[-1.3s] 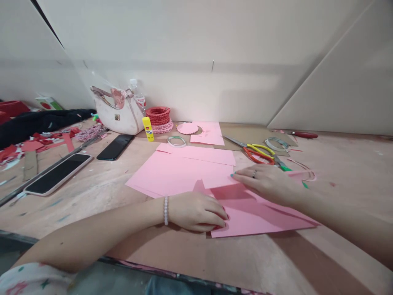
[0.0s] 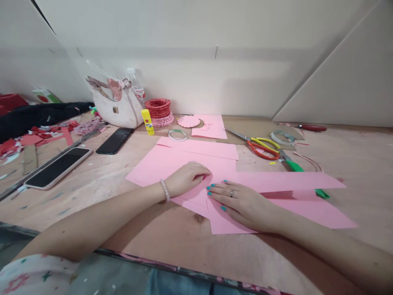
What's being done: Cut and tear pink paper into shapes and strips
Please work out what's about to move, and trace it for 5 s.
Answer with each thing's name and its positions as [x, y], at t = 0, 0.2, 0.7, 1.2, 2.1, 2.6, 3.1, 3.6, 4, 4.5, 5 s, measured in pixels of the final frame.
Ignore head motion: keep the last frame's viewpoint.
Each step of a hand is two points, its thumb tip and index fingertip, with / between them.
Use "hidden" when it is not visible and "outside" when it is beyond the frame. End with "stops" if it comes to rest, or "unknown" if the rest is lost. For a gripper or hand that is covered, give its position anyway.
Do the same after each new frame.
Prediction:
left hand: [204, 177]/[213, 177] [203, 177]/[212, 177] [203, 177]/[211, 176] [199, 181]/[207, 173] [202, 196]/[207, 176] [205, 200]/[206, 176] [205, 199]/[206, 176] [207, 204]/[205, 175] [206, 204]/[206, 175] [206, 206]/[207, 173] [211, 205]/[206, 173]

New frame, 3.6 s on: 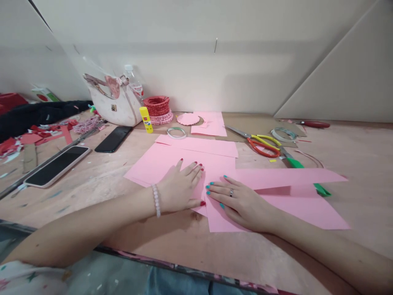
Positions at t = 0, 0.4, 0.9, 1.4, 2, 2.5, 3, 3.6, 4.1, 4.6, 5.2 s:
folded pink paper sheet: [274, 198] [274, 198] [274, 198] [274, 198] [276, 198] [276, 198] [278, 198] [275, 197] [271, 198] [278, 200] [257, 200]
left hand: [205, 202]/[204, 173] [204, 203]/[205, 173] [205, 204]/[206, 171] [209, 203]/[205, 171] [211, 204]/[206, 170] [214, 219]/[210, 179] [213, 225]/[213, 180] [211, 222]/[212, 180] stops
right hand: [224, 202]/[207, 197] [224, 202]/[207, 197] [225, 201]/[208, 197] [224, 202]/[207, 197] [219, 212]/[204, 199] [217, 215]/[204, 197] [207, 191]/[201, 179] [196, 205]/[193, 177] [202, 204]/[199, 173] [226, 197]/[225, 168] [275, 183]/[271, 170]

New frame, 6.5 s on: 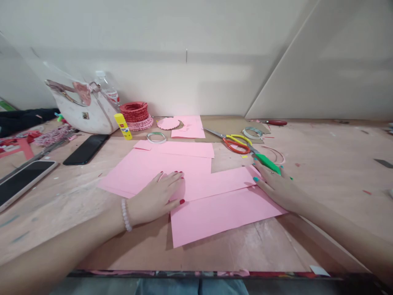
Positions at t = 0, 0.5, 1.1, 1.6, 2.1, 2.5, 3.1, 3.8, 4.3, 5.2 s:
folded pink paper sheet: [222, 199] [220, 199] [210, 183] [224, 197] [202, 191] [194, 164] [176, 156] [174, 158] stops
green utility knife: [264, 161] [264, 161] [264, 161] [264, 161] [264, 161] [264, 161] [264, 161] [263, 158] [239, 189] [207, 220]
left hand: [184, 203]/[186, 179] [173, 177]/[179, 172] [169, 157]/[171, 159] [183, 164]/[188, 166] [166, 147]/[167, 150] [169, 109]/[176, 107] [180, 187]/[190, 166] [191, 176]/[195, 164] [188, 174]/[195, 163] [189, 180]/[202, 171]

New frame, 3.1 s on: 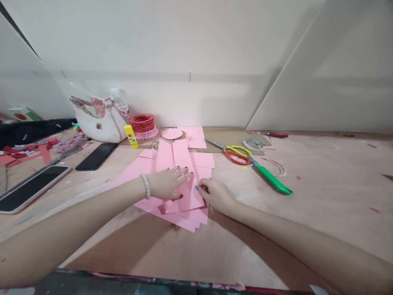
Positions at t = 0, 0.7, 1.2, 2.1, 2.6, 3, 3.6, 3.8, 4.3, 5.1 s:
green utility knife: [265, 174] [262, 170] [238, 200] [206, 228] [211, 229] [218, 233] [202, 229] [199, 225] [210, 223] [215, 225]
left hand: [181, 195]/[191, 175] [192, 186]/[196, 174] [189, 183]/[196, 172] [189, 189]/[203, 181] [191, 192]/[203, 185] [191, 192]/[203, 185] [191, 191]/[203, 182] [191, 190]/[203, 183] [191, 192]/[203, 184] [195, 213]/[210, 201]
right hand: [202, 188]/[201, 193] [263, 172]/[267, 163] [259, 219]/[241, 199] [234, 250]/[202, 224] [242, 253]/[209, 224] [249, 254]/[221, 230] [230, 241]/[204, 225] [226, 236]/[203, 222] [236, 236]/[211, 221] [245, 249]/[214, 218]

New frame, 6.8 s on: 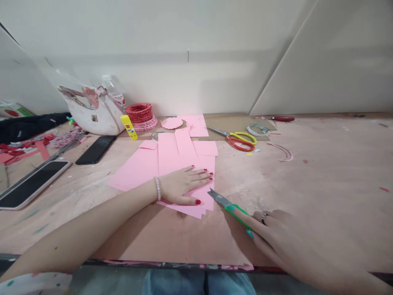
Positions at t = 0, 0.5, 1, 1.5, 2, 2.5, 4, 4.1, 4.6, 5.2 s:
folded pink paper sheet: [179, 162] [179, 162] [179, 164] [179, 166] [179, 168] [180, 169] [182, 174] stops
green utility knife: [232, 210] [232, 203] [231, 198] [230, 194] [231, 202] [230, 203] [231, 207] [229, 205] [226, 201] [225, 195]
right hand: [263, 227]/[232, 203] [258, 218]/[236, 196] [256, 207]/[231, 191] [253, 198]/[227, 184] [255, 211]/[228, 193] [254, 213]/[229, 196] [254, 218]/[228, 201] [253, 217]/[227, 200] [249, 212]/[224, 197] [246, 205]/[227, 192]

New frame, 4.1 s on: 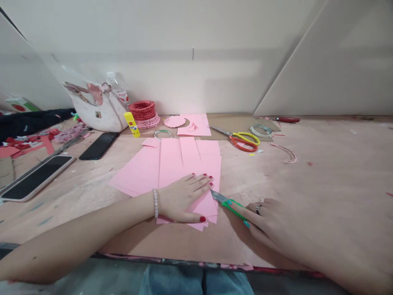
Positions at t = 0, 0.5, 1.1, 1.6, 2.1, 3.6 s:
green utility knife: [230, 205] [227, 201] [227, 195] [226, 195] [224, 192] [220, 181]
left hand: [205, 222]/[212, 187] [206, 223]/[210, 185] [205, 224]/[211, 186] [207, 200]/[206, 170] [206, 202]/[205, 167] [207, 201]/[204, 167]
right hand: [254, 217]/[228, 200] [250, 212]/[225, 197] [247, 205]/[228, 191] [247, 204]/[225, 192] [241, 201]/[224, 188] [235, 190]/[220, 178]

